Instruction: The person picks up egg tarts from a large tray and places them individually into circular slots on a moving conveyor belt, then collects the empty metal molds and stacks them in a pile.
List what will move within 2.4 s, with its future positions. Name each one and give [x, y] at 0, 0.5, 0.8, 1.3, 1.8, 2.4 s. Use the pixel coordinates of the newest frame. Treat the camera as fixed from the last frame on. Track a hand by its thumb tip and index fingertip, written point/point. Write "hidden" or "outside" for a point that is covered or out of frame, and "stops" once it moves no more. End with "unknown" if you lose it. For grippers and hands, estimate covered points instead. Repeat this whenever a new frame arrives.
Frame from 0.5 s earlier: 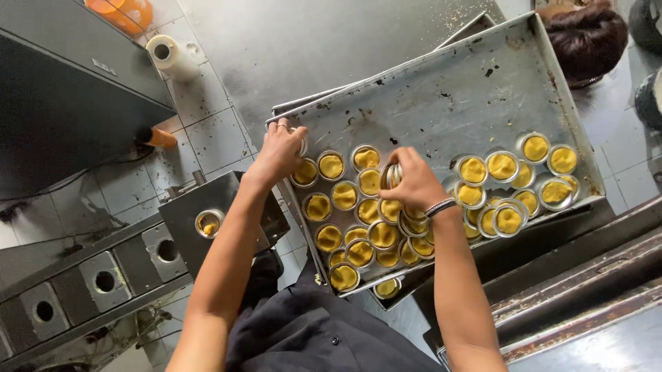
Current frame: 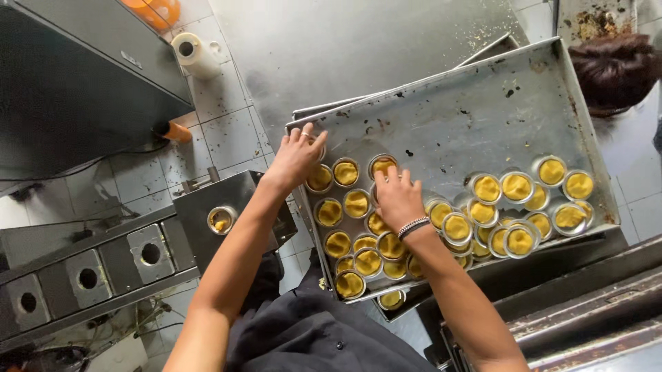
stack of metal egg tart molds: [313, 149] [319, 177] [321, 182] [322, 217] [348, 207] [104, 296]
stack of metal egg tart molds: [387, 190] [394, 174] [379, 169] [349, 170] [346, 164] [268, 194]
left hand: [311, 171]/[324, 145] [317, 195]/[329, 160] [321, 198]/[334, 170] [330, 224]/[335, 203] [358, 204]/[346, 197] [84, 301]/[125, 269]
right hand: [382, 217]/[379, 183] [379, 190]/[391, 161] [380, 182]/[372, 158] [356, 193]/[341, 157] [345, 185]/[344, 160] [268, 171]/[255, 168]

